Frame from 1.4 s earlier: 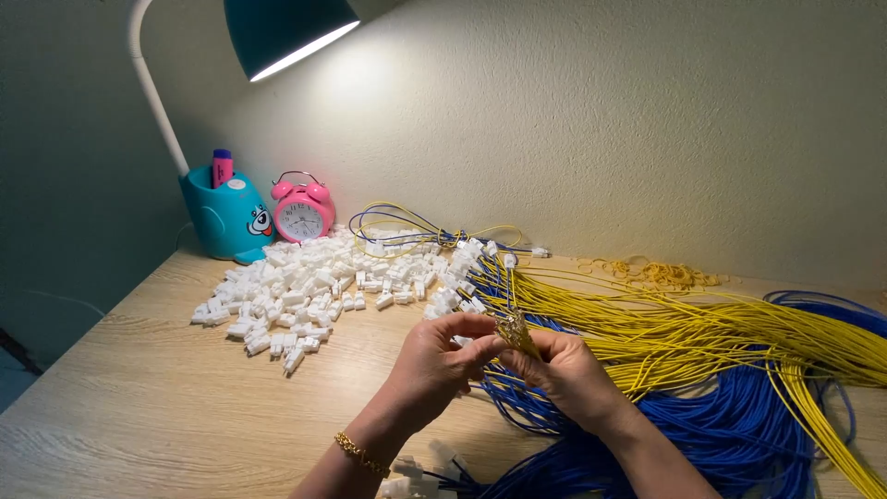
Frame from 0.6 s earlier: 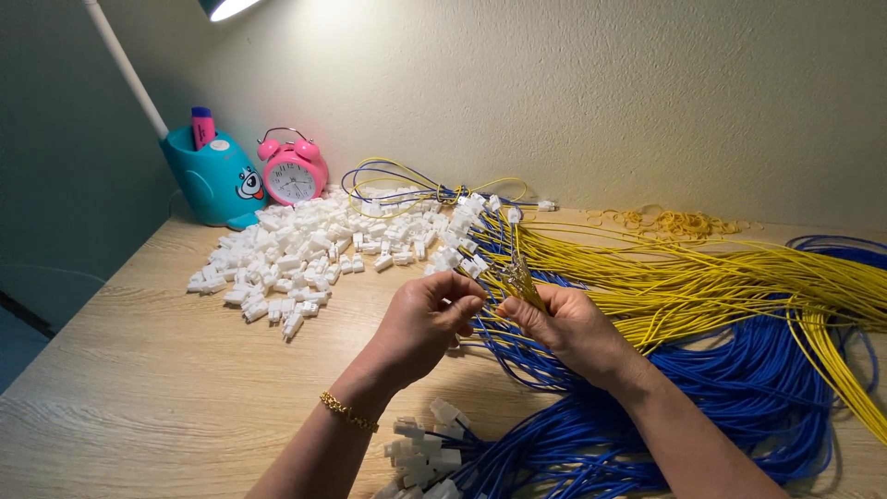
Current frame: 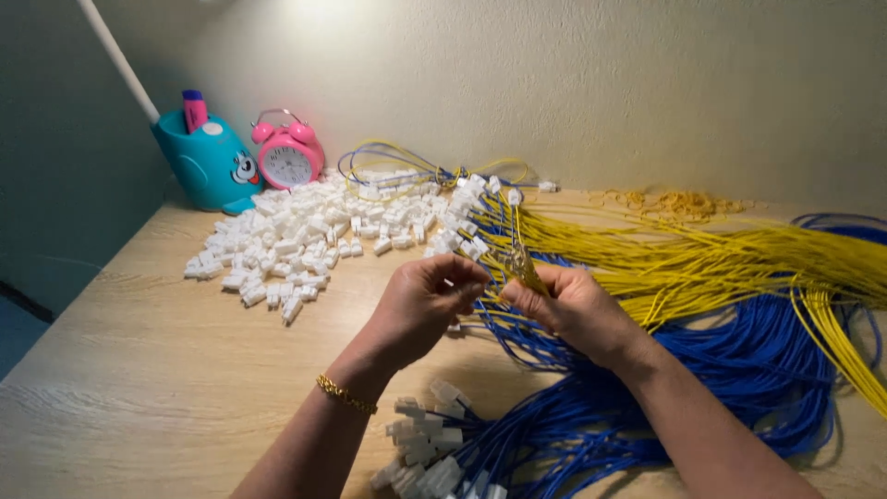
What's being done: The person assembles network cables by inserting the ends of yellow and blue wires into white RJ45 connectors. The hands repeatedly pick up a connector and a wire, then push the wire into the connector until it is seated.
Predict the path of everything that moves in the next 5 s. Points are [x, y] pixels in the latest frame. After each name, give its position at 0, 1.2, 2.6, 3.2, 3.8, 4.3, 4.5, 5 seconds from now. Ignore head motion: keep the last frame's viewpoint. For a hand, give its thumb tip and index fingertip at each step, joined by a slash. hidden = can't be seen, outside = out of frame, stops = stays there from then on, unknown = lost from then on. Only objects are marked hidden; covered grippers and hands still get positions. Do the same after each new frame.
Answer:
white connector with blue wire: hidden hidden [460, 278] [469, 279] [473, 277] [475, 278] [481, 282] [483, 282]
left hand: [485, 289]/[487, 279] [508, 392]/[491, 409] [455, 277]/[467, 257] [463, 277]/[473, 256] [469, 277]/[477, 255] [473, 277]/[478, 255] [479, 282]/[484, 262] [482, 281]/[485, 261]
right hand: [505, 286]/[528, 314] [512, 284]/[515, 300] [505, 290]/[515, 305] [508, 290]/[521, 301] stops

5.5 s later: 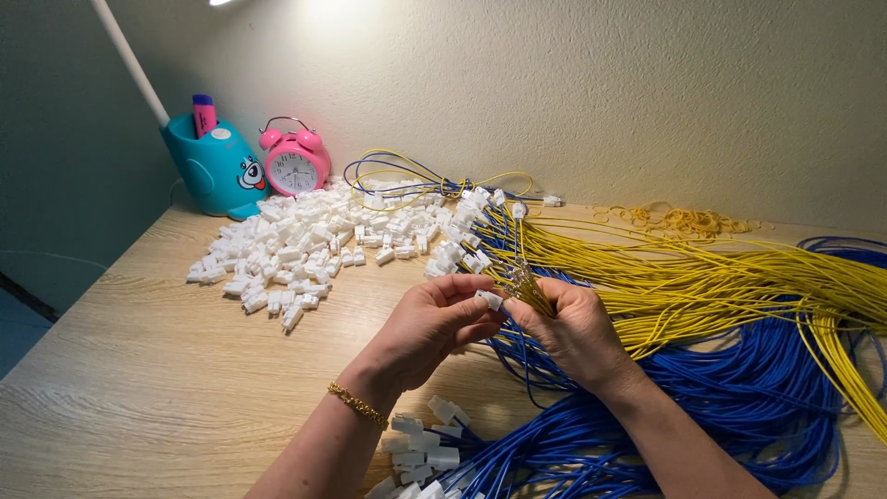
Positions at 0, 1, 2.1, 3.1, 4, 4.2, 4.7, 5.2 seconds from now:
bundle of yellow wires: [532, 294] [523, 292] [540, 267] [542, 275] [543, 279] [560, 279] [554, 277] [548, 275]
left hand: [489, 301]/[494, 281] [496, 286]/[499, 282] [474, 317]/[471, 311] [500, 429]/[490, 442] unknown
right hand: [502, 304]/[517, 318] [506, 306]/[533, 330] [519, 281]/[526, 304] [518, 285]/[548, 313] [510, 276]/[539, 314] [519, 266]/[545, 306] [525, 259]/[549, 297] [522, 287]/[537, 310]

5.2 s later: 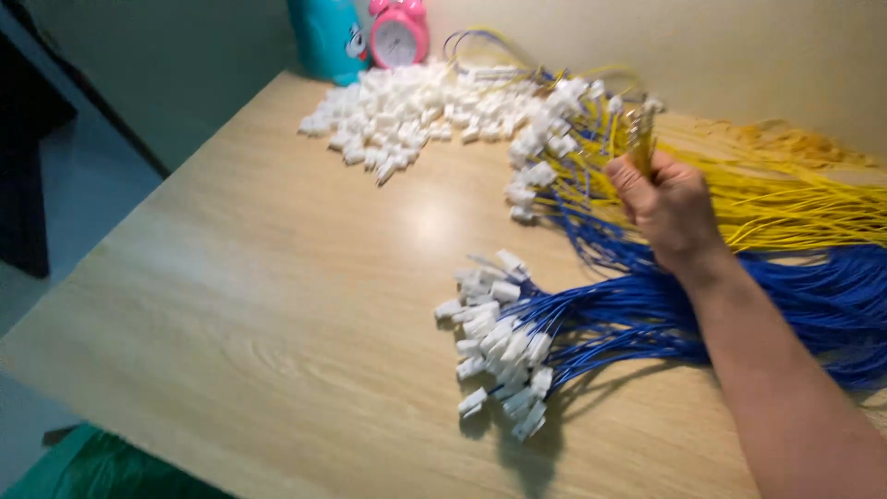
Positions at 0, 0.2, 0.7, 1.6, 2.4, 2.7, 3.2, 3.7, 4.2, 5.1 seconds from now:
bundle of yellow wires: [640, 150] [648, 153] [645, 152] [642, 158] [642, 162] [636, 167] [635, 171] [631, 172] stops
left hand: outside/[390, 490] [415, 420]/[453, 390] [551, 295]/[523, 295] [541, 154]/[551, 152] [552, 159]/[563, 151] [550, 163]/[557, 145] [554, 164]/[560, 144] [552, 166]/[559, 146] [556, 164]/[567, 142] [563, 158]/[569, 145]
right hand: [610, 161]/[620, 185] [616, 164]/[629, 192] [617, 166]/[630, 192] [614, 171]/[613, 195] [609, 173]/[607, 191] [606, 174]/[610, 197] [602, 176]/[613, 197] stops

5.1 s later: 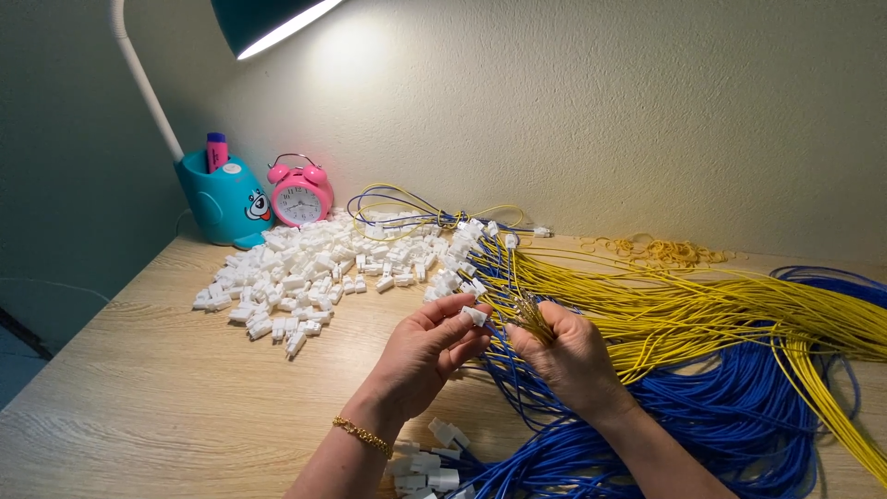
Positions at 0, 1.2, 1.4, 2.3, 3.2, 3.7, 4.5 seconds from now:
bundle of yellow wires: [532, 322] [536, 325] [537, 326] [541, 312] [523, 321] [521, 335] [521, 336]
white connector with blue wire: [474, 316] [480, 318] [481, 319] [455, 323] hidden hidden hidden
left hand: [472, 319]/[476, 299] [476, 319]/[478, 304] [479, 321]/[480, 307] [445, 314]/[444, 297] [477, 320]/[485, 321] [469, 322]/[480, 325] [477, 329]/[474, 335]
right hand: [511, 331]/[537, 345] [508, 333]/[525, 347] [509, 334]/[534, 351] [516, 326]/[509, 326] [500, 331]/[508, 348] [494, 340]/[504, 351] [500, 336]/[507, 350]

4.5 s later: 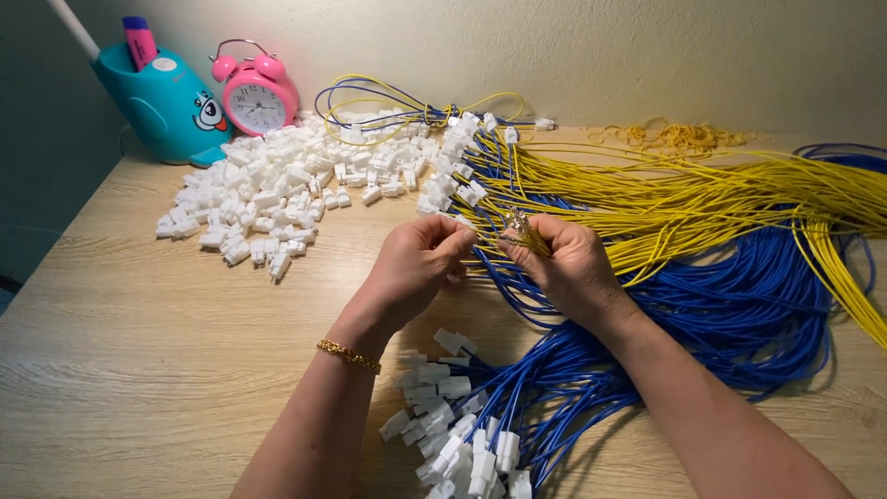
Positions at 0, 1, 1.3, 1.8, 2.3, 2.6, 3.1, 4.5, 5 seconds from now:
bundle of yellow wires: [528, 237] [553, 223] [549, 225] [544, 229] [535, 239] stops
white connector with blue wire: hidden hidden [444, 280] [438, 242] [450, 236] [454, 238] [458, 239] [470, 247] [470, 246]
left hand: [478, 233]/[474, 241] [486, 327]/[507, 320] [431, 271]/[445, 256] [438, 245]/[452, 230] [447, 238]/[457, 218] [451, 239]/[460, 224] [457, 240]/[463, 227] [473, 249]/[477, 233] [471, 250]/[476, 231]
right hand: [505, 239]/[512, 253] [522, 225]/[541, 250] [517, 231]/[516, 241] [513, 237]/[513, 243] [504, 243]/[506, 250] [506, 243]/[510, 253] [510, 247]/[514, 256] [503, 248]/[506, 256] [504, 250]/[505, 254]

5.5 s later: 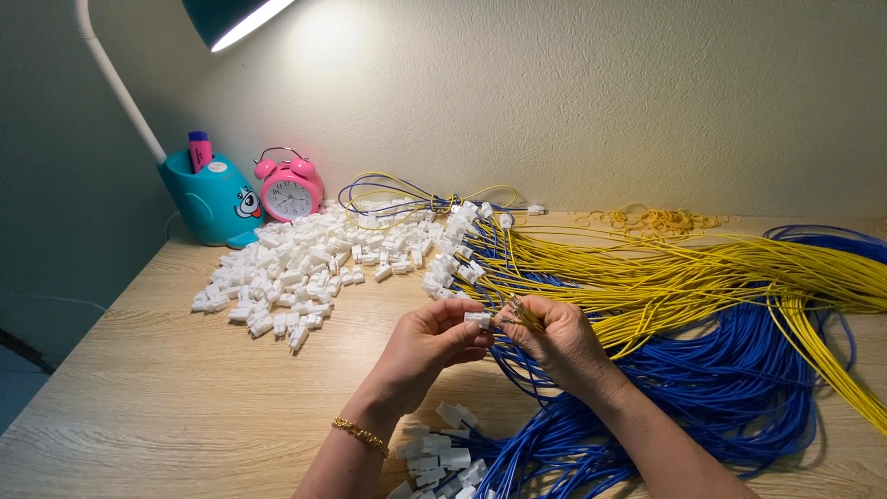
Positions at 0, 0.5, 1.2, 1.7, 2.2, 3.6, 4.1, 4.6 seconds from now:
bundle of yellow wires: [525, 316] [546, 290] [522, 318] [526, 313] [521, 313] [527, 305] [532, 301] [534, 298]
white connector with blue wire: [477, 320] [458, 301] hidden hidden hidden hidden hidden hidden
left hand: [478, 327]/[482, 310] [446, 294]/[444, 276] [504, 325]/[506, 321] [502, 319]/[500, 324] [493, 318]/[485, 325] [496, 459]/[468, 483] [523, 429]/[516, 442] [454, 305]/[470, 291]
right hand: [500, 322]/[499, 328] [518, 307]/[508, 306] [509, 328]/[519, 354] [500, 327]/[516, 352] [498, 320]/[527, 340] [507, 311]/[545, 333] [513, 308]/[545, 331] [507, 309]/[512, 323]

